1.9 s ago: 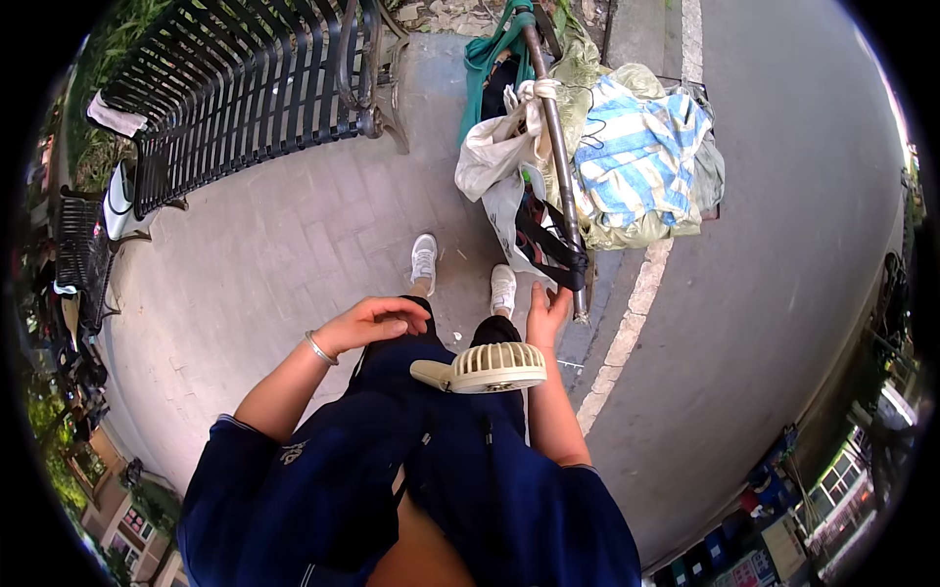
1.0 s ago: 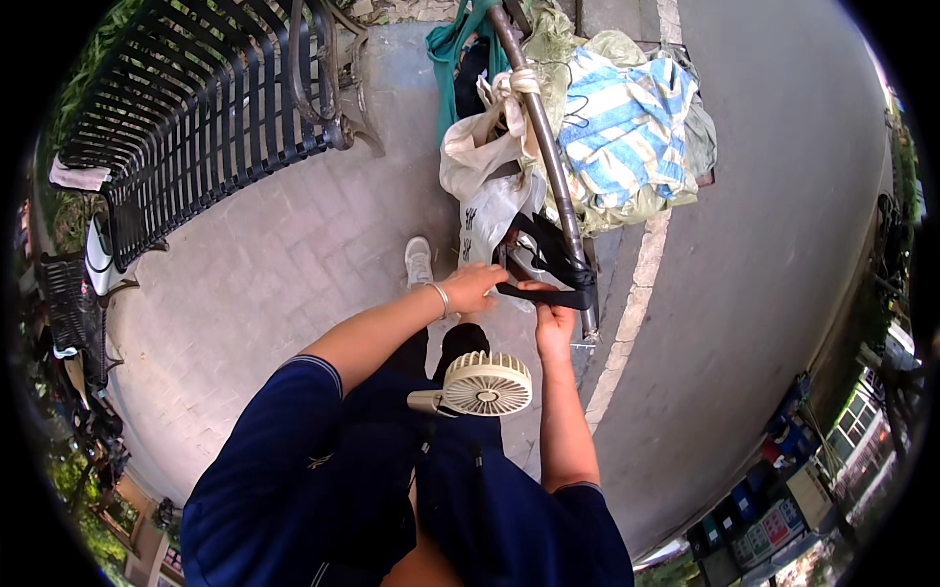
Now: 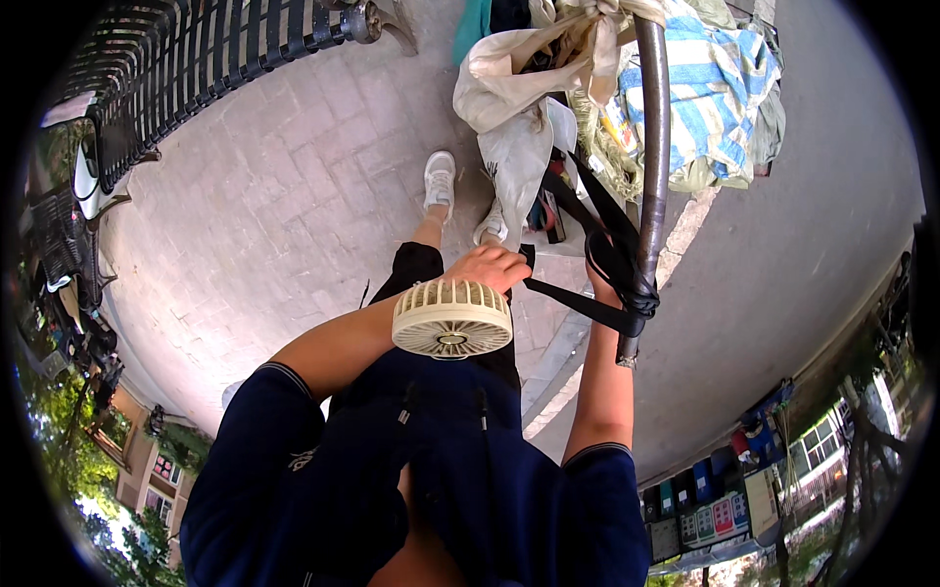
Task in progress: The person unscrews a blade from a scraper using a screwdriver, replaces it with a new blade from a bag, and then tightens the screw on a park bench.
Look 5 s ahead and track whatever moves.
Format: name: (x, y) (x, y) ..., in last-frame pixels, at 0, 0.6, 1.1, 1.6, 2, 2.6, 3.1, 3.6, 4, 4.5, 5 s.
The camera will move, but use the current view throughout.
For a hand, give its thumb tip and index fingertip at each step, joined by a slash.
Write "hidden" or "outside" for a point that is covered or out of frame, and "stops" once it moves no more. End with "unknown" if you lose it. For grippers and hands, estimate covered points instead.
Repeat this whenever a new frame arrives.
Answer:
white tote bag with black straps: (532, 183) (520, 177) (519, 166) (536, 192) (528, 189) (528, 167) (541, 179) (532, 177) (522, 176) (513, 181) (529, 189)
left hand: (501, 296)/(526, 273) (493, 291)/(519, 270) (494, 294)/(518, 270) (495, 286)/(524, 267) (495, 266)/(512, 241) (513, 240)/(527, 232) (512, 262)/(522, 246) (497, 243)/(508, 226) (474, 245)/(486, 231) (481, 256)/(493, 237) (480, 261)/(492, 241)
right hand: (594, 235)/(601, 219) (546, 210)/(551, 197) (508, 176)/(509, 169) (527, 222)/(524, 218) (520, 249)/(515, 248) (513, 228)/(507, 228) (514, 175)/(507, 174) (548, 155)/(539, 154) (537, 156)/(526, 157) (521, 159)/(510, 163) (522, 189)/(512, 199)

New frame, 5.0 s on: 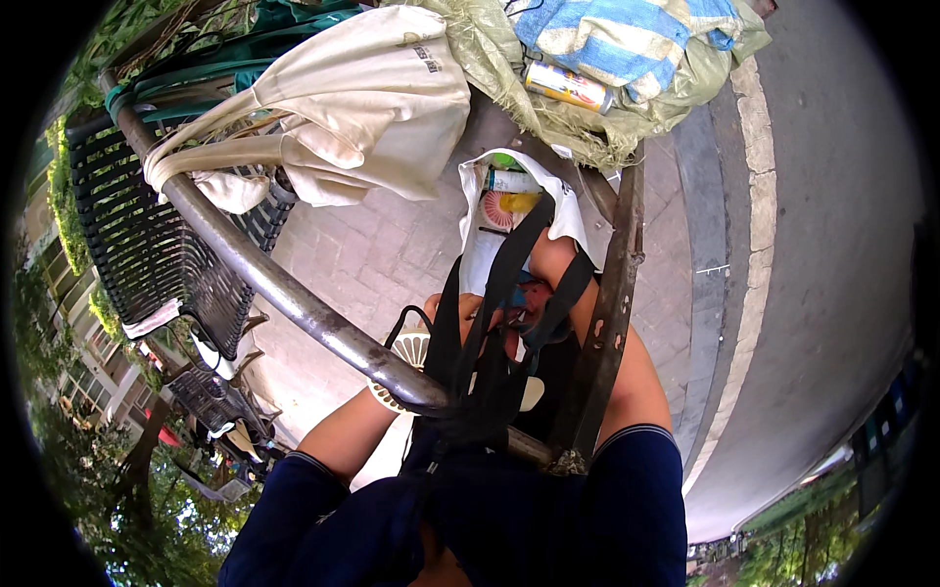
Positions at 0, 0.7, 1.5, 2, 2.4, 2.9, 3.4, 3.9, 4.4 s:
white tote bag with black straps: (511, 227) (503, 232) (518, 227) (514, 248) (501, 246) (513, 220) (495, 224) (495, 206) (495, 206)
left hand: (488, 333)/(492, 307) (492, 351)/(495, 323) (508, 348)/(509, 319) (526, 346)/(533, 320) (545, 338)/(547, 316) (540, 327)/(549, 311) (542, 311)/(535, 282) (456, 308)/(445, 272) (291, 122)/(279, 85)
right hand: (514, 227)/(518, 240) (506, 228)/(514, 245) (529, 257)/(535, 271) (536, 269)/(538, 278) (530, 253)/(539, 257) (532, 247)/(535, 237) (562, 224)/(567, 218) (623, 273)/(626, 255) (393, 239)/(398, 225)

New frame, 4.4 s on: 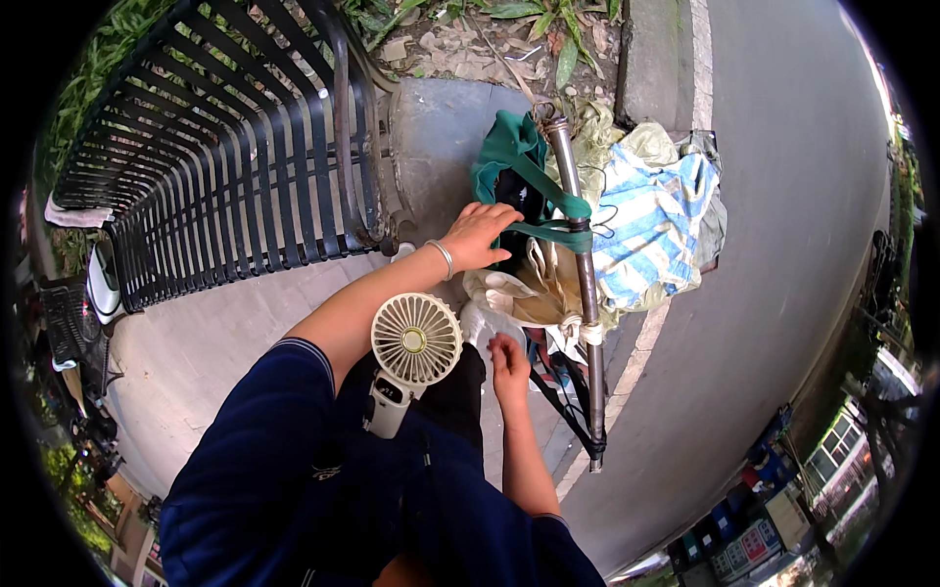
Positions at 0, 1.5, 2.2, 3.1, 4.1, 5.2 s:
green cloth tote bag: (514, 179) (488, 216) (486, 209) (476, 209) (452, 181) (464, 183)
left hand: (506, 249)/(516, 216) (477, 282)/(475, 267) (471, 272)/(475, 257) (442, 241)/(443, 235) (402, 225)/(403, 225) (416, 236)/(417, 234)
right hand: (497, 347)/(498, 338) (478, 274)/(484, 261) (467, 258)/(468, 244) (462, 251)/(470, 250) (455, 218)/(465, 208) (440, 189)/(445, 171)

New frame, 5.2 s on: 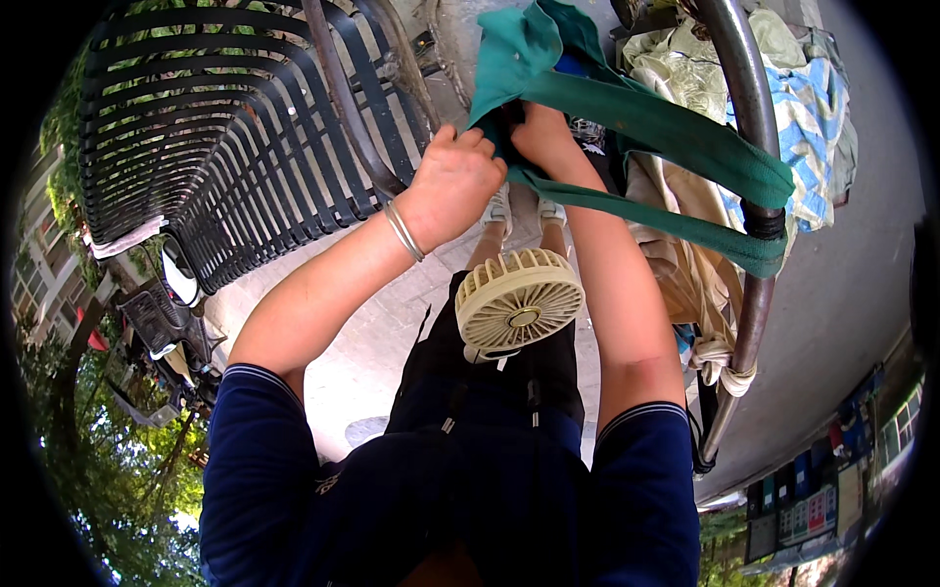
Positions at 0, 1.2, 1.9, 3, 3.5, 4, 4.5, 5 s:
green cloth tote bag: (540, 91) (564, 101) (558, 102) (561, 98) (558, 97) (563, 104) (559, 101) (569, 102)
pink-handled scissors: hidden (556, 144) (594, 163) hidden (560, 153) stops
yellow-handled tool: hidden (518, 132) hidden hidden hidden hidden hidden (556, 140)
left hand: (479, 181)/(479, 178) (505, 182)/(501, 168) (513, 190)/(511, 178) (516, 197)/(519, 180) (514, 195)/(516, 179) (520, 197)/(524, 180) (516, 198)/(522, 180) (518, 189)/(525, 166)
right hand: (508, 105)/(509, 79) (552, 170)/(531, 142) (592, 190)/(595, 155) (536, 147)/(532, 129) (514, 102)/(516, 76) (535, 117)/(536, 93) (534, 114)/(535, 77) (549, 164)/(555, 121)

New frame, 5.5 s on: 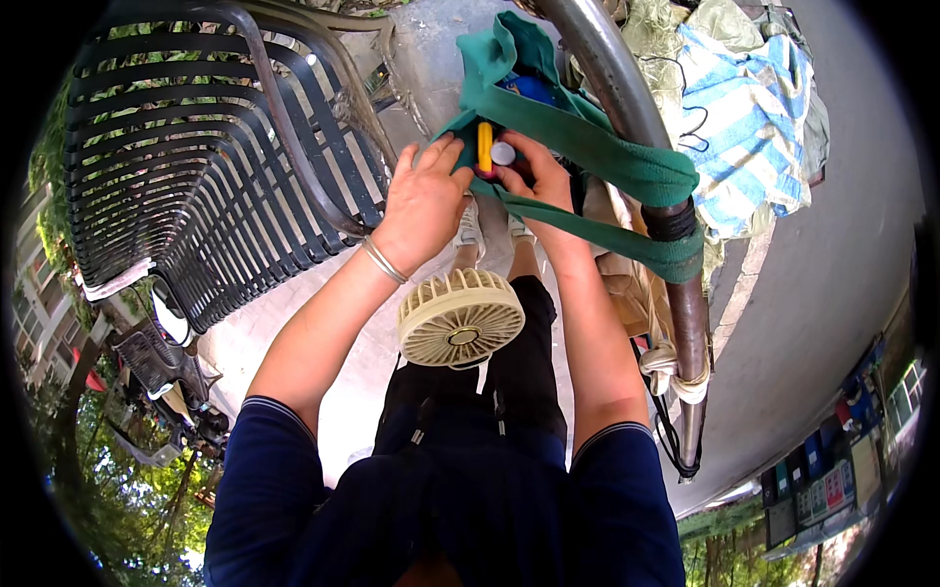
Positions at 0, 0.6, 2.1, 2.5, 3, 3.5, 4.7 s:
green cloth tote bag: (514, 110) (483, 111) (470, 166) (476, 169) (470, 181) (475, 195) (470, 181)
left hand: (463, 200)/(466, 176) (514, 167)/(546, 152) (466, 196)/(465, 189) (471, 196)/(487, 164) (465, 224)/(470, 217) (475, 250)/(494, 240) (502, 250)/(519, 217)
right hand: (505, 169)/(512, 134) (452, 170)/(450, 149) (515, 150)/(518, 132) (498, 177)/(500, 171) (480, 234)/(485, 214) (491, 237)/(492, 211) (502, 208)/(508, 184)

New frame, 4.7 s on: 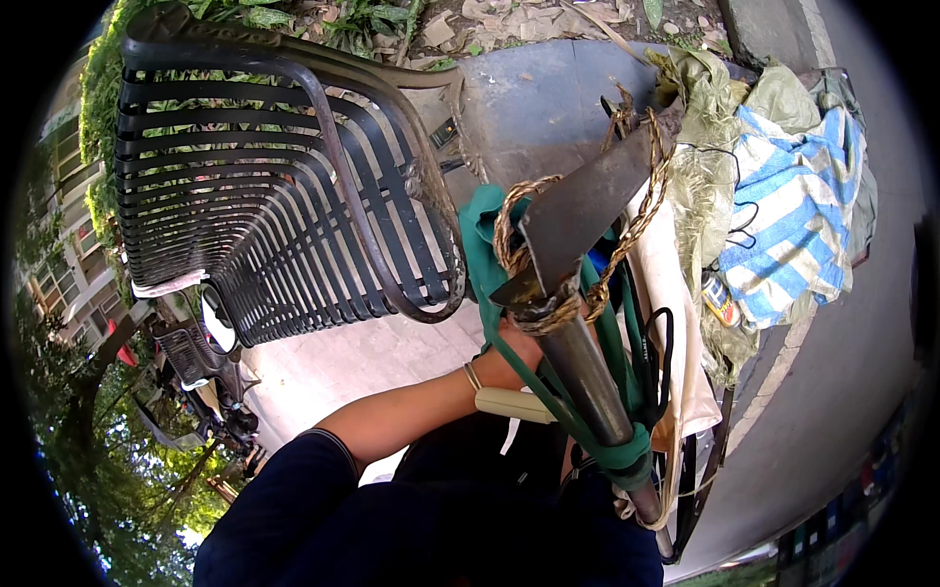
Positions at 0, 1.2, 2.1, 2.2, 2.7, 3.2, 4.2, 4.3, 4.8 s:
green cloth tote bag: (521, 279) (518, 272) (514, 277) (513, 277) (527, 272) (536, 271) (516, 277) (521, 280) (578, 280)
left hand: (544, 346)/(563, 317) (534, 349)/(540, 333) (538, 352)/(544, 339) (540, 358)/(544, 344) (535, 366)/(540, 352) (545, 368)/(549, 353) (534, 332)/(538, 317) (530, 324)/(534, 306) (491, 326)/(496, 303)
right hand: (549, 308)/(556, 287) (551, 258)/(560, 251) (582, 293)/(587, 256) (569, 286)/(567, 250) (556, 279)/(545, 269) (575, 297)/(569, 289) (593, 337)/(596, 330) (587, 350)/(589, 340) (607, 374)/(608, 364)

